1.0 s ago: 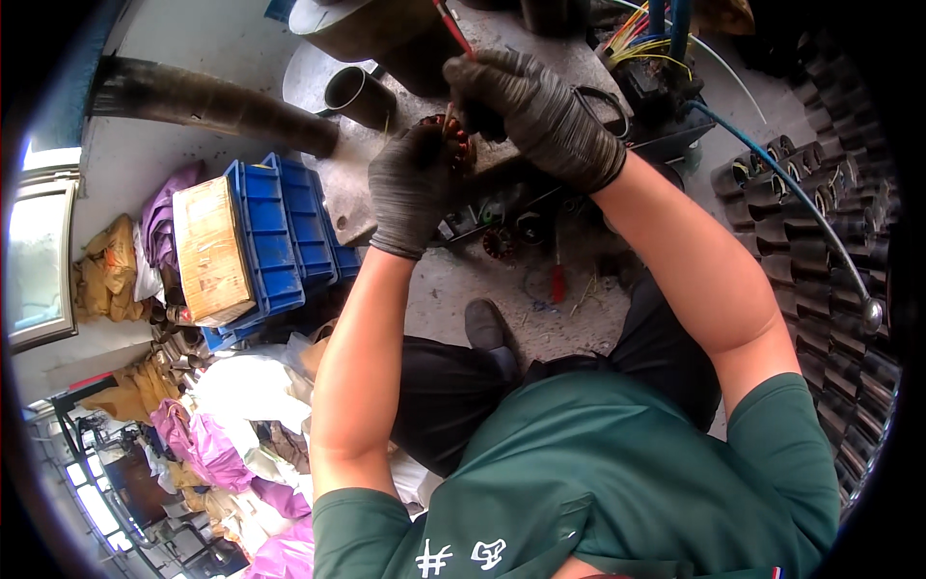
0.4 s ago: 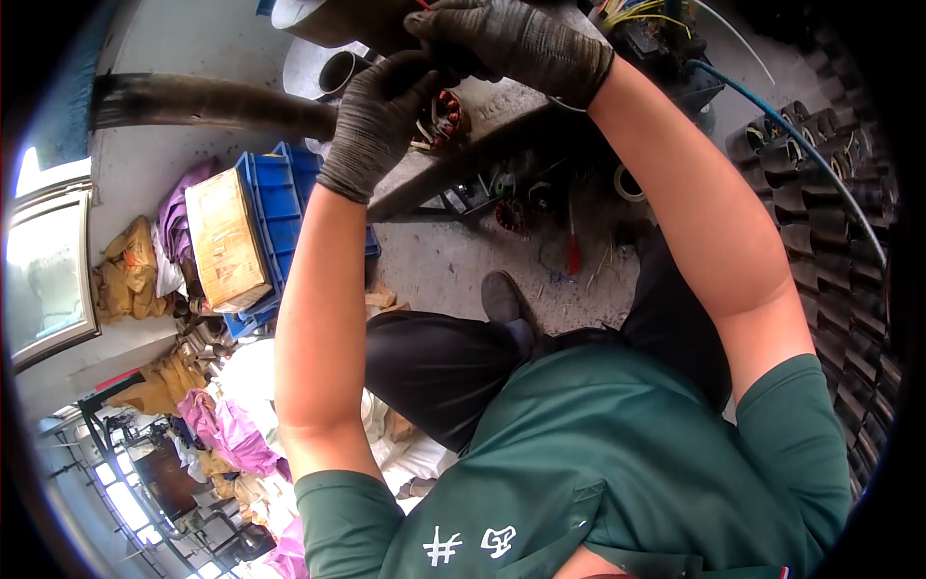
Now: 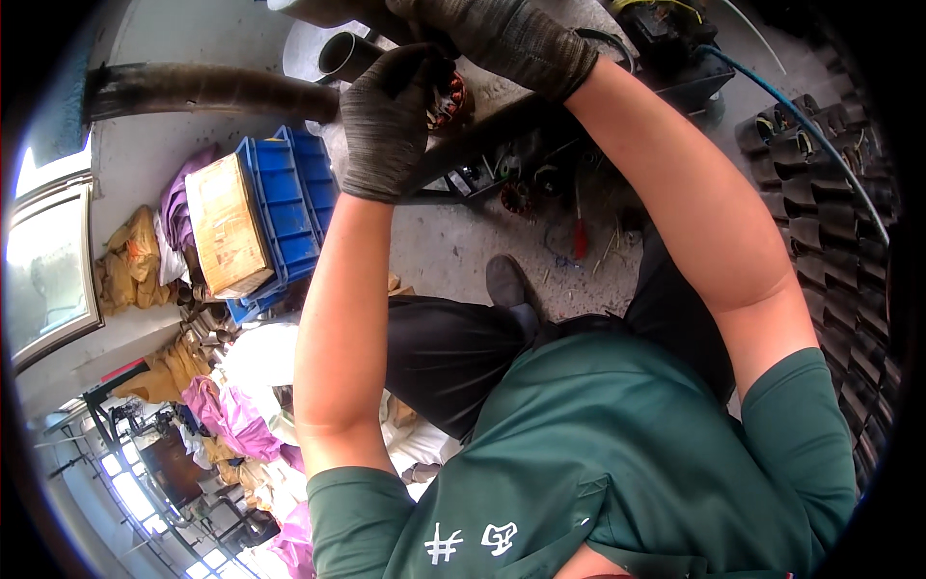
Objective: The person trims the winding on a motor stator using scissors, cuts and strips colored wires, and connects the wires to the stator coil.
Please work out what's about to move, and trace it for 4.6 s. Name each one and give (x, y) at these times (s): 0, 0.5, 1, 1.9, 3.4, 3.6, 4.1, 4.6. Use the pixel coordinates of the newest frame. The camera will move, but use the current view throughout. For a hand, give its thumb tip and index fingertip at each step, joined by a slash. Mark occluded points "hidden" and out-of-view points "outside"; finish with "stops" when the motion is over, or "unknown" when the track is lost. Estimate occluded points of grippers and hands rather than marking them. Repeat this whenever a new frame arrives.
red wire: (425, 26) (416, 66) (415, 43) outside (429, 27) (438, 28) (436, 18) (441, 14)
left hand: (439, 69)/(439, 52) (442, 89)/(436, 76) (452, 94)/(436, 78) (469, 81)/(448, 46) (472, 101)/(448, 87) (454, 103)/(435, 98) (446, 80)/(435, 73) (450, 82)/(443, 80)
right hand: (367, 15)/(388, 40) (354, 20)/(378, 44) (375, 3)/(395, 32) (384, 22)/(377, 18) outside/(406, 19) outside/(415, 15) outside/(421, 31) outside/(428, 30)

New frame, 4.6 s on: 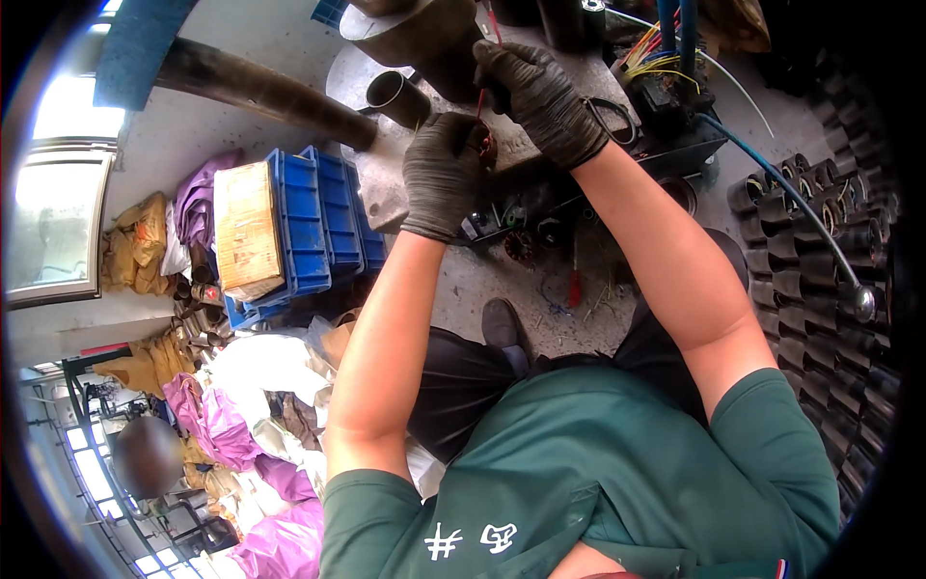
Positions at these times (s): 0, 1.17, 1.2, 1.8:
red wire: (488, 72) (506, 68) (509, 69) (536, 92)
black-handled scissors: (603, 116) (603, 116) (603, 116) (560, 97)
left hand: (482, 131)/(475, 128) (489, 142)/(481, 136) (487, 142)/(479, 137) (412, 152)/(407, 137)
right hand: (473, 49)/(475, 84) (489, 91)/(487, 94) (490, 93)/(487, 95) (557, 141)/(553, 127)

